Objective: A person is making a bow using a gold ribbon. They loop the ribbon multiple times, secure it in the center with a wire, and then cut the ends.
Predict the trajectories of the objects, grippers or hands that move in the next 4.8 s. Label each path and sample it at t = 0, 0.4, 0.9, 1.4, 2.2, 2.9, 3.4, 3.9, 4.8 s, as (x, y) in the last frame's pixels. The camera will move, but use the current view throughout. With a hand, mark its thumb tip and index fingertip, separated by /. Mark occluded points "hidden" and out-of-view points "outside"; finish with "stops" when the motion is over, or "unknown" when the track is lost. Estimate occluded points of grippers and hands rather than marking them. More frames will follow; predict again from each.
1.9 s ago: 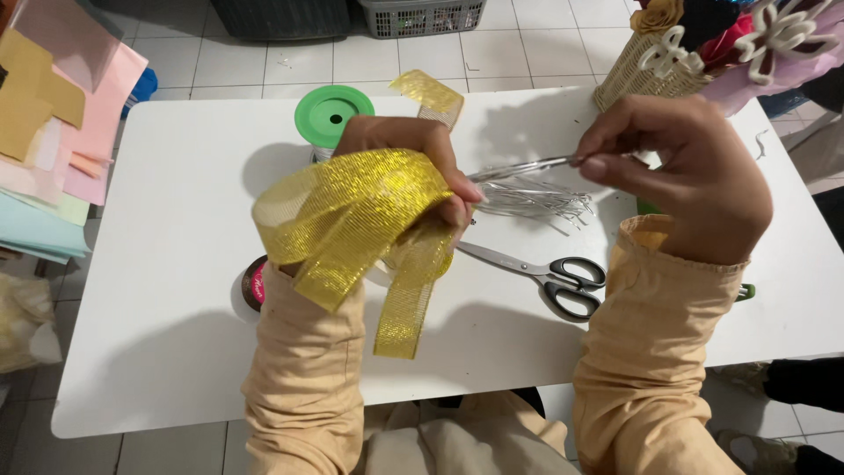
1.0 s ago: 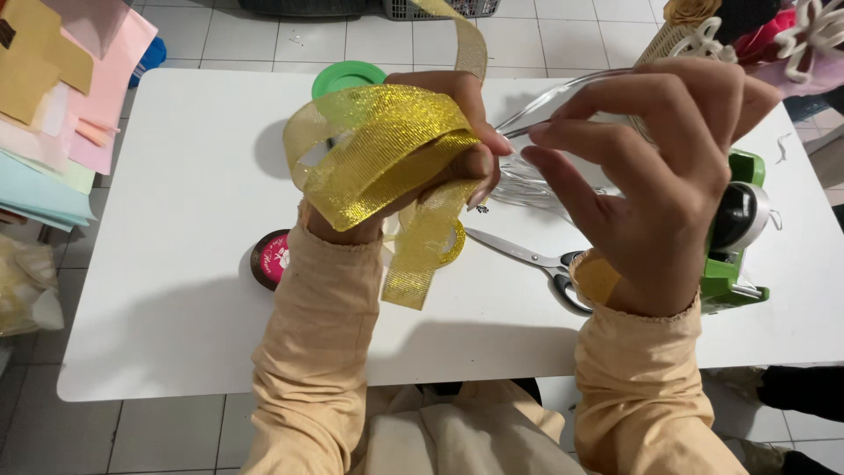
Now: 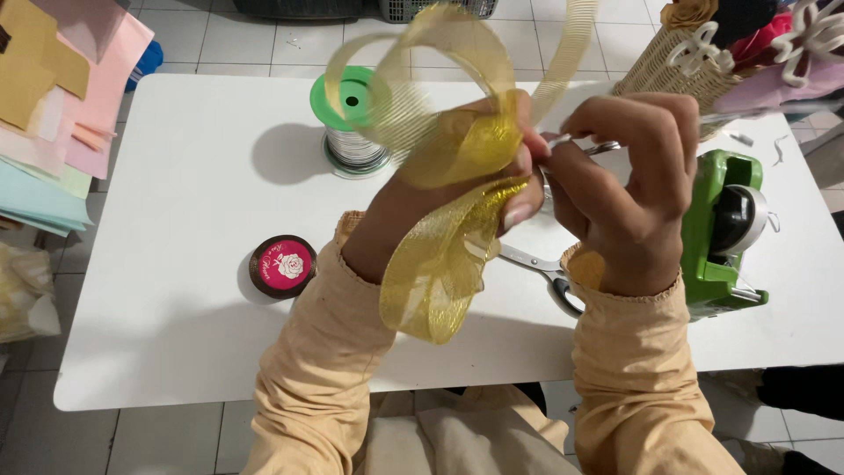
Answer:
gold mesh ribbon: (481, 165) (508, 141) (567, 229) (495, 167) (490, 197) (515, 221) (484, 153) (499, 164) (503, 164)
silver wire twist tie: (557, 137) (556, 145) (555, 154) (555, 165) (548, 171) (539, 172) (532, 172) (528, 178) (565, 152)
left hand: (520, 146)/(530, 161) (541, 172)/(499, 154) (568, 215)/(566, 211) (534, 222)/(510, 174) (529, 218)/(478, 200) (528, 238)/(507, 231) (508, 192)/(496, 168) (531, 207)/(500, 187) (532, 218)/(537, 178)
right hand: (529, 144)/(560, 155) (560, 160)/(548, 171) (579, 223)/(575, 205) (523, 176)/(526, 173) (512, 197)/(555, 165) (551, 226)/(540, 224) (545, 167)/(550, 178) (548, 177)/(538, 188) (542, 163)/(543, 171)

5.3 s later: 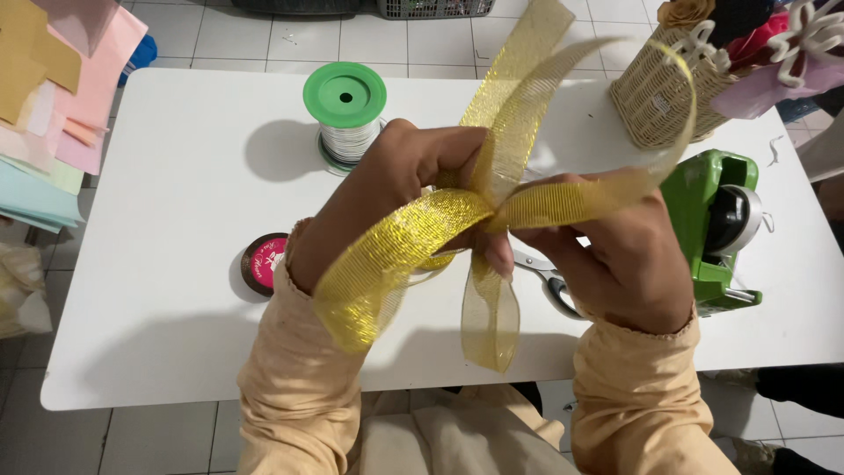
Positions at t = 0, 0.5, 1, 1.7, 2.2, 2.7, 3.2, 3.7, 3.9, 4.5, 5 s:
gold mesh ribbon: (485, 211) (511, 216) (516, 153) (572, 195) (546, 199) (515, 140) (457, 99) (453, 95) (475, 108) (481, 98) (514, 107)
silver wire twist tie: (561, 143) (563, 138) (565, 134) (554, 192) hidden hidden hidden hidden hidden hidden hidden
left hand: (528, 245)/(491, 227) (542, 284)/(528, 207) (492, 98)/(495, 138) (447, 135)/(467, 105) (532, 201)/(541, 195) (496, 138)/(504, 134) (451, 98)/(452, 90) (453, 92)/(434, 87) (455, 105)/(451, 98) (461, 107)/(442, 116) (480, 106)/(472, 121)
right hand: (519, 220)/(508, 208) (548, 235)/(536, 241) (590, 133)/(577, 130) (580, 175)/(570, 171) (566, 171)/(558, 158) (546, 150)/(557, 142) (507, 126)/(505, 90) (505, 158)/(488, 113) (504, 146)/(477, 136) (499, 123)/(517, 105) (531, 111)/(519, 94)

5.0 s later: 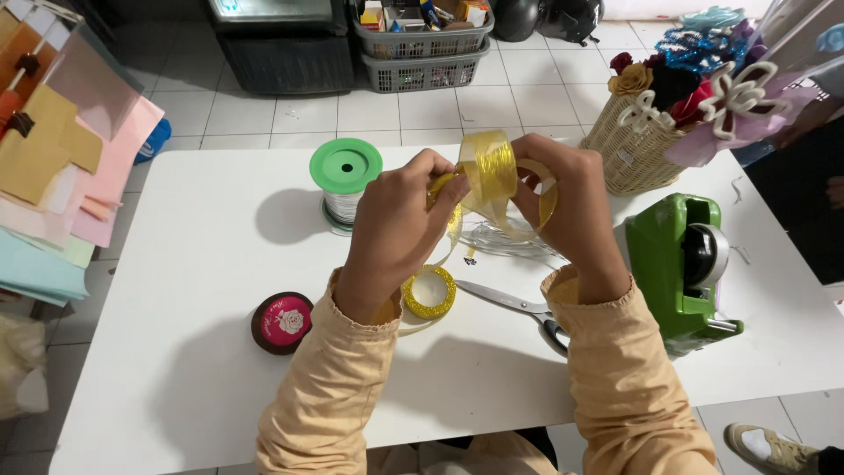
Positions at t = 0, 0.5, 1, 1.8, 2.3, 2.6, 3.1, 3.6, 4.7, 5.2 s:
gold mesh ribbon: (488, 174) (432, 151) (478, 172) (426, 139) (416, 128) (403, 128) (378, 116) (417, 133) (553, 203) (533, 199)
left hand: (459, 175)/(454, 187) (412, 143)/(414, 168) (459, 179)/(445, 187) (432, 139)/(419, 151) (396, 126)/(409, 141) (375, 123)/(397, 182) (353, 116)/(358, 128) (386, 129)/(396, 137) (509, 222)/(504, 240) (526, 207)/(506, 225)
right hand: (503, 176)/(491, 163) (505, 169)/(510, 162) (491, 192)/(500, 155) (528, 184)/(523, 175) (493, 192)/(501, 179) (476, 191)/(497, 212) (480, 178)/(477, 165) (536, 146)/(547, 139) (537, 212)/(549, 193) (540, 185)/(552, 165)

